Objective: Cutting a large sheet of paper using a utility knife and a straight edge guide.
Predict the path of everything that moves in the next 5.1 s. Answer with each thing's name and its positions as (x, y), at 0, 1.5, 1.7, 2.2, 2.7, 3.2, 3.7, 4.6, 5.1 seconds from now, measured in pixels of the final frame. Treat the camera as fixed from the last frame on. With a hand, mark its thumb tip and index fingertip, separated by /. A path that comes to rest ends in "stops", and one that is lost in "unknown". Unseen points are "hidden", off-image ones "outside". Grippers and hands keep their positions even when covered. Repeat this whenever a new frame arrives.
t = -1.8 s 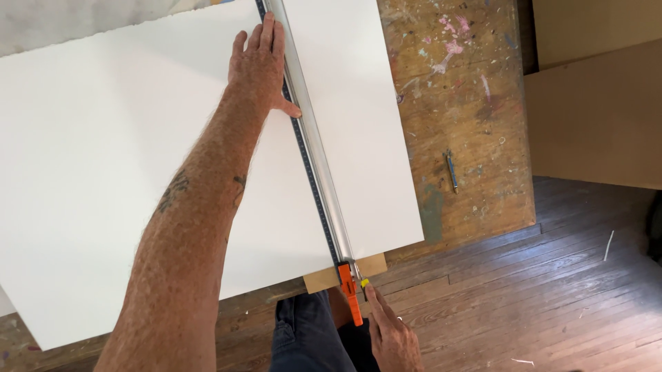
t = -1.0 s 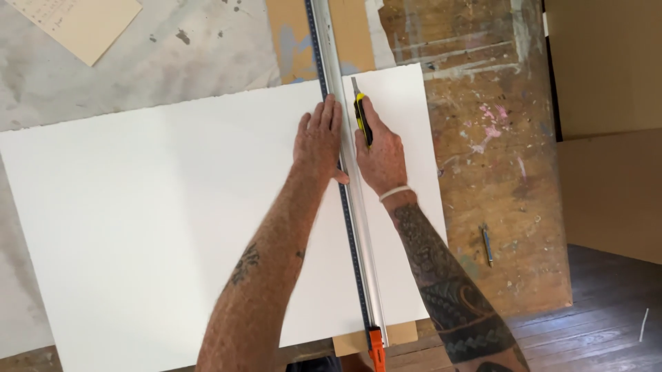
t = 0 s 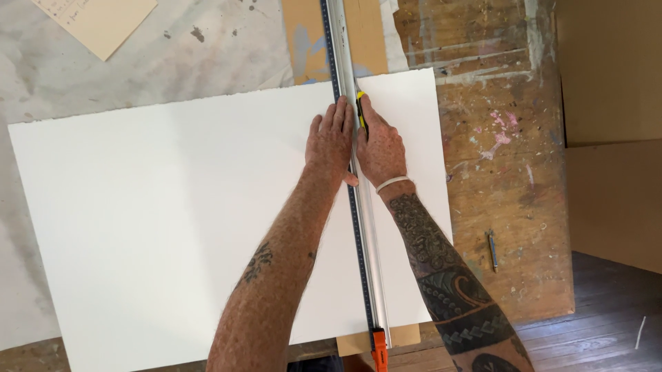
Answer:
yellow and black utility knife: (362, 111) (388, 287) (392, 315) (399, 367) (400, 232) (364, 110) (360, 109) (365, 133) (371, 182)
long metal straight edge: (354, 167) (352, 185) (355, 187) (354, 195) (356, 182) (354, 164) (353, 165) (356, 171) (356, 173)
right hand: (364, 130)/(363, 97) (386, 308)/(389, 276) (389, 339)/(393, 307) outside/(401, 363) (392, 243)/(400, 213) (362, 128)/(366, 96) (363, 131)/(362, 97) (369, 153)/(366, 121) (373, 203)/(373, 169)

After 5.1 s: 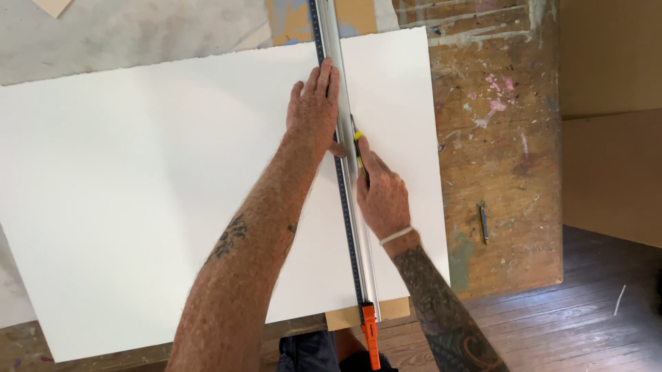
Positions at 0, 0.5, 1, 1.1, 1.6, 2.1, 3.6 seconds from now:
yellow and black utility knife: (359, 148) (369, 220) (376, 288) (379, 305) (421, 341) (518, 186) (520, 189)
long metal straight edge: (344, 143) (346, 153) (344, 163) (343, 166) (347, 161) (345, 149) (344, 115)
orange spring clamp: (370, 333) (370, 333) (370, 333) (370, 333) (370, 333) (370, 333) (461, 351)
right hand: (361, 172)/(361, 135) (370, 243)/(373, 212) (376, 318)/(383, 288) (377, 334)/(383, 305) (414, 358)/(431, 327) (515, 202)/(538, 194) (426, 349)/(448, 349)

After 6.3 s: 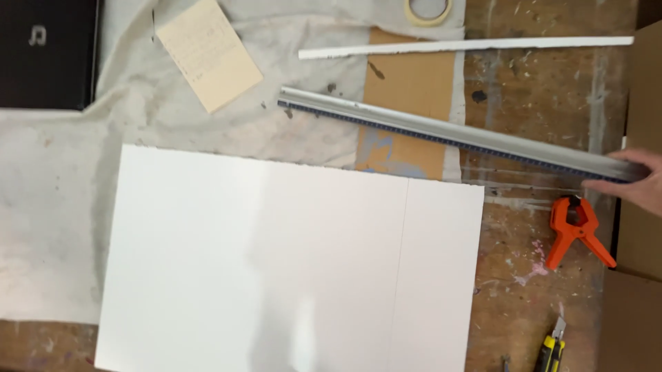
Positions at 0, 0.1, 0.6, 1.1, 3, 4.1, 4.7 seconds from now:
long metal straight edge: (460, 137) (462, 128) (445, 118) (452, 139) stops
large white sheet: (290, 277) (290, 277) (290, 277) (294, 286) (129, 326) outside outside
right hand: (588, 185)/(609, 160) (589, 173)/(608, 145) (555, 153)/(565, 127) (362, 202)/(371, 174) outside (84, 367)/(63, 334) (82, 365)/(60, 333)

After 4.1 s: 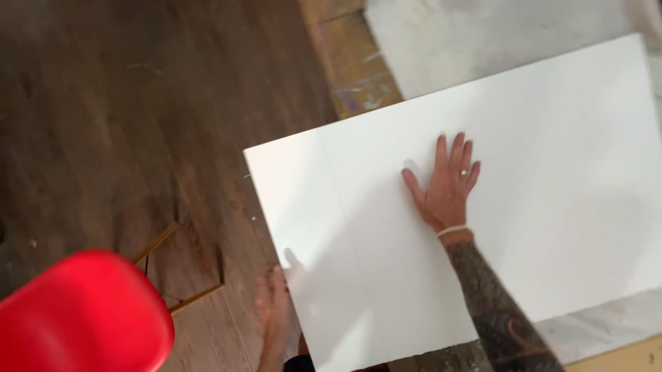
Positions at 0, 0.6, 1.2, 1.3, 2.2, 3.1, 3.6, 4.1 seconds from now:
left hand: (275, 268)/(276, 265) (280, 252)/(294, 279) (284, 252)/(298, 283) (284, 250)/(299, 280) (286, 251)/(302, 275) (300, 299)/(308, 297) (305, 294)/(317, 301) (307, 283)/(323, 292)
right hand: (406, 171)/(443, 138) (394, 162)/(432, 129) (394, 161)/(432, 127) (395, 161)/(431, 128) (396, 161)/(433, 127) (422, 254)/(452, 227) stops

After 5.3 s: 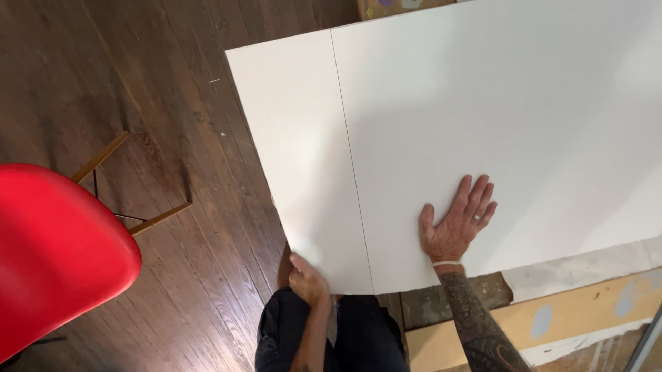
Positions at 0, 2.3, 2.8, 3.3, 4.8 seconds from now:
yellow and black utility knife: hidden (478, 327) (456, 272) (474, 309) (275, 83)
large white sheet: (471, 139) (237, 78) (125, 70) (442, 125) (448, 161)
left hand: (291, 256)/(311, 264) (181, 276)/(185, 261) (140, 231)/(166, 224) (221, 158)/(242, 180) (257, 195)/(285, 199)
right hand: (429, 203)/(470, 178) (451, 260)/(463, 247) (453, 271)/(470, 274) (452, 315)/(485, 303) (320, 120)/(319, 70)

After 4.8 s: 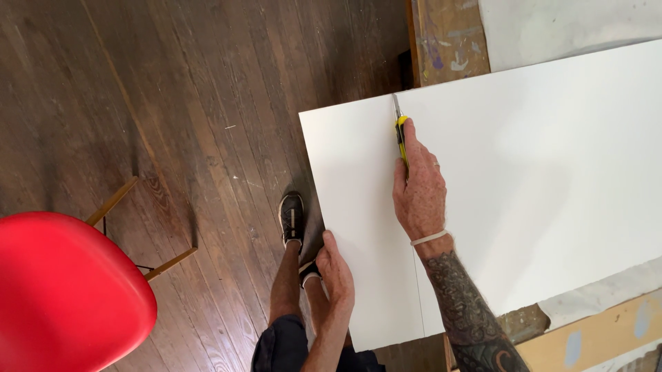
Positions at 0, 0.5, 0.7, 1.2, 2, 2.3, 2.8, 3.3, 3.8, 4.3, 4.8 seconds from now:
yellow and black utility knife: (401, 136) (403, 137) (404, 137) (401, 135) (403, 157) (404, 174) (405, 205) (408, 240) (412, 270) (414, 297) (419, 323)
large white sheet: (507, 196) (510, 197) (509, 197) (506, 197) (502, 193) (500, 191) (494, 191) (488, 195) (487, 202) (482, 211) (485, 211)
left hand: (325, 234)/(345, 237) (325, 235)/(342, 230) (325, 234)/(344, 230) (325, 234)/(345, 230) (325, 231)/(347, 235) (328, 231)/(347, 240) (326, 231)/(345, 248) (324, 232)/(344, 255) (323, 233)/(338, 259) (318, 234)/(329, 260) (317, 237)/(336, 240)
right hand: (403, 165)/(409, 124) (404, 166)/(409, 124) (404, 166)/(410, 125) (404, 163)/(408, 122) (408, 178)/(408, 138) (409, 193)/(409, 156) (411, 222)/(410, 187) (412, 259)/(413, 225) (416, 288)/(415, 254) (415, 317)/(420, 285) (418, 346)/(423, 314)

